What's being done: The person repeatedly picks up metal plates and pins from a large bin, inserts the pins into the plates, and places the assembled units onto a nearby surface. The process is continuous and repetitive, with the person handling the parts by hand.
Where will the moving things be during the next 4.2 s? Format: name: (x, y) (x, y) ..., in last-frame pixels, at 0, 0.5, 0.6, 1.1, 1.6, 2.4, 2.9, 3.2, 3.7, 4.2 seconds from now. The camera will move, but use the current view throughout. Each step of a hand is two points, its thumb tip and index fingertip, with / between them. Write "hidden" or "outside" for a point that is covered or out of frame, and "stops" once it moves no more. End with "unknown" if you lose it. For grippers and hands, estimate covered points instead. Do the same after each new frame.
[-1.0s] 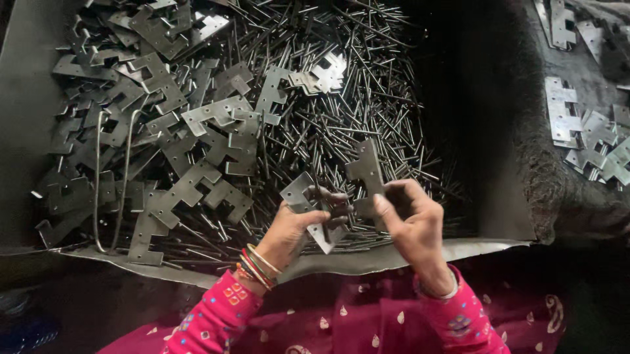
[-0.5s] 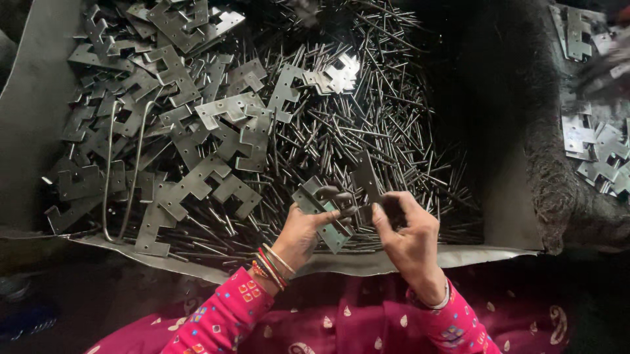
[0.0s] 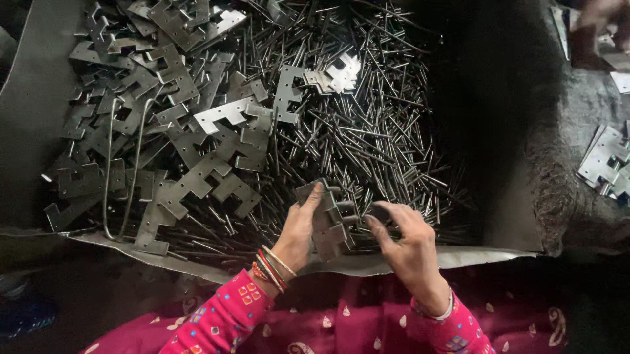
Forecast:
notched steel hinge leaf: (321, 216) (342, 212) (349, 209) (360, 205) (569, 132) (600, 101) stops
notched steel hinge leaf: (329, 226) (347, 216) (354, 214) (363, 210) (571, 136) (602, 103) stops
handful of steel hinge plates: hidden hidden hidden hidden (199, 99) (190, 141) (227, 133) (228, 129) (252, 168) hidden
left hand: (318, 183)/(339, 190) (308, 180)/(291, 181) (283, 193)/(254, 180) (264, 166)/(254, 160) (173, 138)/(156, 135) (212, 135)/(199, 100) (241, 153)/(244, 132) (237, 139)/(242, 139) (263, 182)/(248, 172) (275, 163)/(243, 131)
right hand: (367, 222)/(374, 203) (364, 223)/(360, 205) (370, 221)/(367, 205) (378, 219)/(379, 203) (585, 152)/(597, 142) (442, 231)/(451, 217) (435, 207)/(447, 206) (402, 223)/(410, 213) (393, 222)/(398, 206) (393, 214)/(399, 195)

